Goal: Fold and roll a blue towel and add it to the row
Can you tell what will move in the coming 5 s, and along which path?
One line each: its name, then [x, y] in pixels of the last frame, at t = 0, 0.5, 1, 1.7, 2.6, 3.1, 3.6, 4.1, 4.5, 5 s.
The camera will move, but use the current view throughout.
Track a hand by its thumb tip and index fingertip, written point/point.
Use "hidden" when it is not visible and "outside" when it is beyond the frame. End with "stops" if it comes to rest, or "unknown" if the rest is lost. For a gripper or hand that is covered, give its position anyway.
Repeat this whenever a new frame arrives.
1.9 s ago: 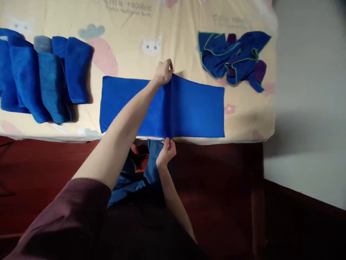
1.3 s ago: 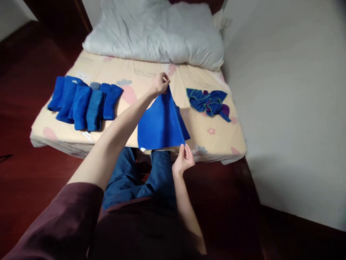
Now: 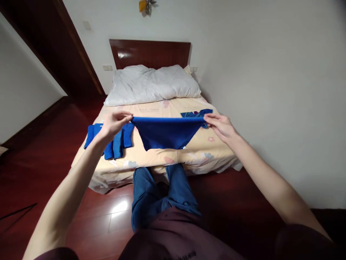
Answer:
plain blue towel: [168, 132] [169, 160] [165, 117] [161, 143] [161, 150] [163, 152] [163, 153] [163, 152] [164, 152] [163, 149]
left hand: [135, 117]/[133, 116] [136, 144]/[134, 143] [139, 106]/[137, 106] [147, 156]/[144, 155] [149, 162]/[146, 164] [147, 140]/[146, 143] [147, 132]/[146, 133] [149, 133]/[147, 133] [147, 136]/[147, 134] [147, 129]/[145, 130]
right hand: [203, 118]/[205, 116] [200, 135]/[202, 133] [188, 105]/[189, 104] [177, 153]/[180, 153] [180, 157]/[181, 157] [173, 140]/[176, 141] [171, 129]/[173, 131] [172, 131]/[173, 131] [171, 130]/[173, 130] [173, 127]/[175, 128]

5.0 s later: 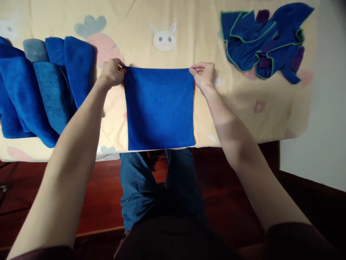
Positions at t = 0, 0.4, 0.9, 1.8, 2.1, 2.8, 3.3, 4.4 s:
left hand: [124, 68]/[120, 71] [157, 90]/[152, 77] [154, 96]/[146, 80] [143, 147]/[137, 133] [130, 152]/[127, 143] [125, 150]/[125, 146] [131, 157]/[130, 149] [126, 150]/[134, 144]
right hand: [187, 66]/[190, 68] [159, 89]/[158, 76] [163, 91]/[167, 75] [180, 143]/[185, 128] [192, 142]/[192, 135] [191, 151]/[194, 144] [185, 153]/[185, 143] [190, 145]/[184, 141]

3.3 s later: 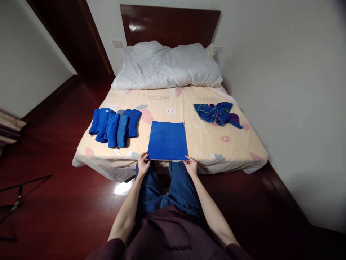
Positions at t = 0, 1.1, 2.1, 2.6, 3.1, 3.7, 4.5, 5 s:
left hand: [150, 160]/[150, 155] [148, 155]/[153, 152] [150, 148]/[149, 152] [150, 146]/[149, 152] [151, 147]/[150, 151] [151, 147]/[150, 151] [149, 149]/[148, 146] [152, 155]/[157, 147]

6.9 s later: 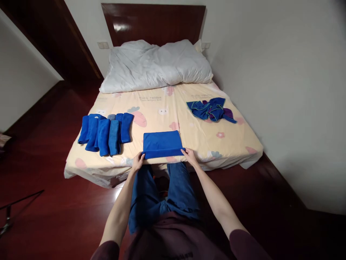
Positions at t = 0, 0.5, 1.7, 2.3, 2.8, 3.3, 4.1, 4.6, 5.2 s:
left hand: [145, 154]/[145, 155] [145, 152]/[144, 156] [145, 154]/[143, 154] [144, 155]/[144, 152] [149, 161]/[152, 151] [145, 161]/[151, 154] [144, 159]/[144, 157] [143, 156]/[142, 156] [142, 156]/[141, 154]
right hand: [181, 150]/[182, 153] [181, 147]/[185, 152] [180, 148]/[185, 153] [180, 148]/[184, 153] [180, 156]/[176, 150] [185, 157]/[177, 153] [182, 155]/[182, 154] [182, 152]/[183, 155] [181, 151]/[181, 153]

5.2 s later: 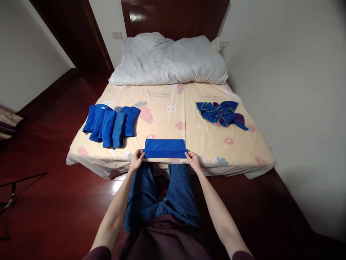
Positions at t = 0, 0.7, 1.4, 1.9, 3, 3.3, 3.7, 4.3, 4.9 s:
left hand: [145, 152]/[143, 150] [144, 152]/[143, 150] [151, 157]/[153, 146] [145, 157]/[152, 150] [146, 151]/[145, 153] [146, 150]/[144, 155] [146, 151]/[144, 151] [161, 158]/[162, 149] [152, 168]/[151, 164]
right hand: [185, 152]/[185, 154] [184, 152]/[185, 153] [182, 157]/[179, 149] [186, 160]/[179, 152] [186, 151]/[189, 156] [185, 150]/[189, 156] [183, 150]/[187, 156] [167, 157]/[165, 148] [181, 148]/[178, 143]

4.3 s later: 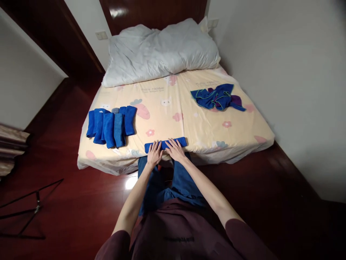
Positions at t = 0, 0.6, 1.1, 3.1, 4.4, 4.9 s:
plain blue towel: [165, 144] [165, 145] [164, 146] [116, 131] [127, 121] [137, 124]
left hand: [162, 151]/[162, 142] [155, 160]/[153, 158] [155, 142]/[154, 147] [127, 127]/[124, 129] [137, 127]/[141, 120] [176, 141]/[177, 135]
right hand: [168, 148]/[165, 141] [180, 138]/[176, 135] [177, 145]/[175, 141] unknown

